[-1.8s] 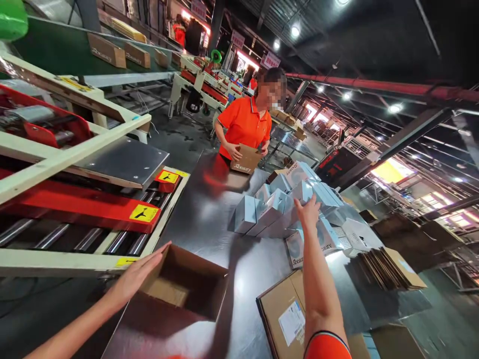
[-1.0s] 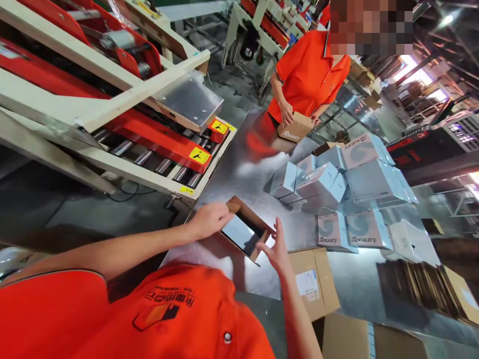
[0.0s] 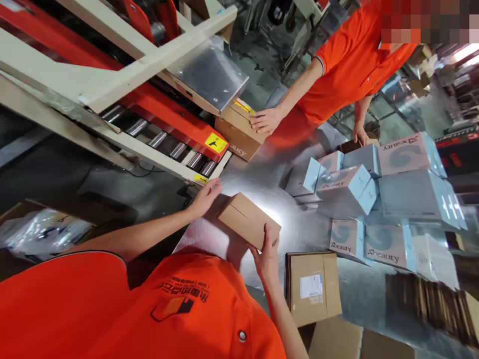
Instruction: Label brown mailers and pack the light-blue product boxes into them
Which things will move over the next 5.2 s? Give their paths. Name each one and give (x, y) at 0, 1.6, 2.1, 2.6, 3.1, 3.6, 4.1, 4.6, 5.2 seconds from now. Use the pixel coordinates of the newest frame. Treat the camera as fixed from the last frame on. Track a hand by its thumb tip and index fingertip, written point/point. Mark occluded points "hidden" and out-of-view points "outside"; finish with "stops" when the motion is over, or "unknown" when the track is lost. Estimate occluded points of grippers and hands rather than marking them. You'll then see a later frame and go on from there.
brown cardboard mailer: (249, 221) (240, 128) (226, 122) hidden hidden hidden hidden hidden hidden
brown cardboard mailer: (313, 287) (313, 287) (329, 284) (339, 287) (286, 257) (266, 250) (242, 234) (245, 217) (251, 225)
light-blue product box: (343, 190) (343, 190) (343, 190) (343, 190) (343, 190) (343, 190) (343, 190) (343, 185) (277, 198)
left hand: (221, 187)/(221, 181) (225, 212)/(228, 212) (273, 240)/(277, 235) (311, 244)/(305, 238) (260, 224)/(257, 218) (263, 214)/(261, 204) (225, 182)/(232, 177) (225, 181)/(231, 174) (245, 184)/(250, 180)
right hand: (253, 245)/(268, 226) (240, 145)/(255, 126) (305, 257)/(311, 257) (349, 295)/(355, 294) (278, 238)/(303, 224) (299, 251)/(286, 235) (262, 239)/(256, 227) (345, 177)/(361, 178) (300, 235)/(308, 208)

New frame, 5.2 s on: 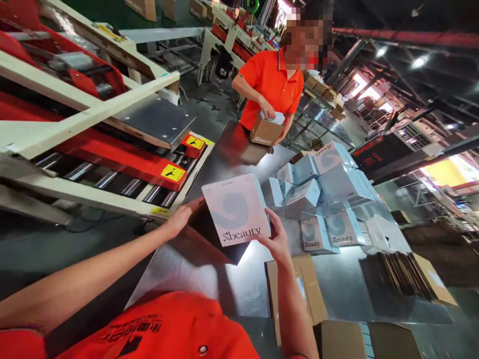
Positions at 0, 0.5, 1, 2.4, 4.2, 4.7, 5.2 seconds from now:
brown cardboard mailer: (207, 235) (226, 239) (214, 237) hidden hidden hidden hidden
brown cardboard mailer: (301, 294) (301, 294) (301, 294) (300, 287) (187, 247) (192, 238) (207, 229)
light-blue product box: (236, 209) (227, 238) hidden hidden hidden hidden hidden
light-blue product box: (302, 198) (302, 198) (302, 198) (302, 198) (302, 198) (302, 198) (299, 188)
left hand: (201, 202)/(209, 199) (214, 247)/(212, 244) (219, 231)/(217, 199) (285, 269)/(279, 260) (178, 276)/(184, 230) (174, 207)/(184, 203) (188, 204)/(193, 200)
right hand: (254, 234)/(260, 210) (239, 244)/(254, 223) (234, 267)/(241, 243) (287, 316)/(294, 316) unknown

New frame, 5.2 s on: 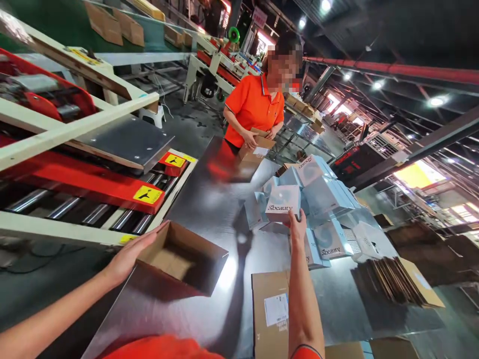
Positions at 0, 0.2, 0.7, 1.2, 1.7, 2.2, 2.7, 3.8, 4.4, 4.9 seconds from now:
brown cardboard mailer: (182, 259) (193, 259) (213, 266) (202, 270) (198, 203) (161, 173) hidden hidden hidden hidden
brown cardboard mailer: (273, 311) (273, 311) (273, 311) (273, 311) (273, 311) (273, 311) (274, 301) (210, 272) (204, 245) (168, 266)
light-blue product box: (284, 202) (239, 228) (211, 264) hidden hidden hidden hidden hidden hidden hidden
left hand: (160, 231)/(169, 225) (179, 229)/(188, 224) (191, 269)/(192, 267) (200, 256)/(208, 229) (172, 246)/(177, 241) (223, 264)/(227, 260) (264, 266)/(259, 265) (206, 247)/(198, 232) (159, 248)/(166, 238) (149, 231)/(158, 226)
right hand: (288, 210)/(300, 209) (258, 263)/(268, 231) (226, 273)/(246, 243) (227, 285)/(229, 267) (205, 215)/(224, 199) (225, 224)/(233, 216) (269, 328)/(273, 324) (243, 290)/(237, 283) (221, 269)/(215, 262) (260, 221)/(269, 213)

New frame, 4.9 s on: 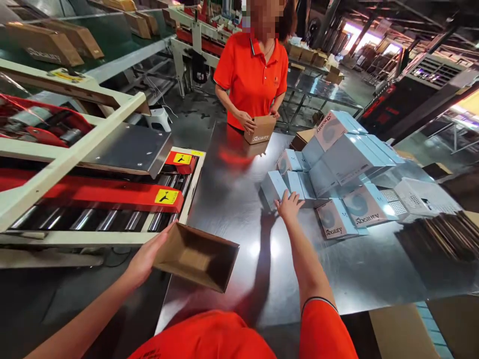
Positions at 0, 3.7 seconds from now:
brown cardboard mailer: (196, 256) (228, 250)
left hand: (169, 230)/(179, 223) (188, 267)/(192, 259)
right hand: (278, 199)/(287, 189) (236, 274)/(241, 249)

